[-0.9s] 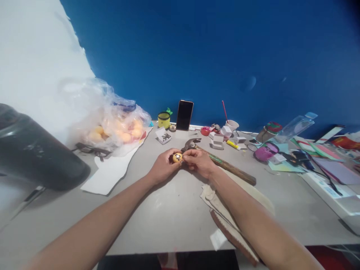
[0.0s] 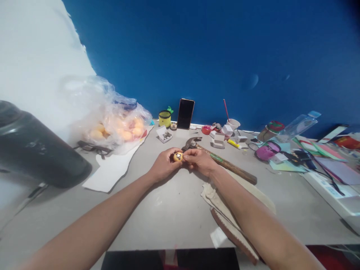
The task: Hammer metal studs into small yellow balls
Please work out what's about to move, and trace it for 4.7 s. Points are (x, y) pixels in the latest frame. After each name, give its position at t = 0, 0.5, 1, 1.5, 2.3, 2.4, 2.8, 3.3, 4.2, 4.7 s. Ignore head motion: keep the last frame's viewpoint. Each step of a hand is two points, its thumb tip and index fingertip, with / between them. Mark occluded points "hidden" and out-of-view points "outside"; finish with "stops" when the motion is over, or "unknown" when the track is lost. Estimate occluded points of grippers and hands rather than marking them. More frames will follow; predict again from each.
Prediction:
small yellow studded ball: (178, 157) (178, 157) (179, 158) (178, 157) (170, 148) (171, 150) (172, 150) (171, 151) (169, 151) (169, 145)
claw hammer with wooden handle: (222, 162) (222, 162) (222, 162) (222, 162) (224, 158) (223, 155) (223, 152) (218, 152) (212, 153) (222, 163)
left hand: (183, 162)/(183, 156) (181, 164)/(183, 158) (182, 164)/(184, 160) (182, 163)/(183, 159) (174, 155)/(173, 146) (173, 155)/(173, 148) (176, 156)/(174, 150) (176, 155)/(175, 150) (172, 156)/(175, 149) (173, 153)/(173, 140)
right hand: (181, 158)/(184, 158) (180, 160)/(183, 159) (179, 159)/(183, 158) (178, 159)/(183, 158) (199, 146)/(202, 143) (199, 143)/(202, 140) (197, 141)/(199, 141) (193, 143)/(195, 144) (191, 144)/(194, 148) (197, 151)/(196, 146)

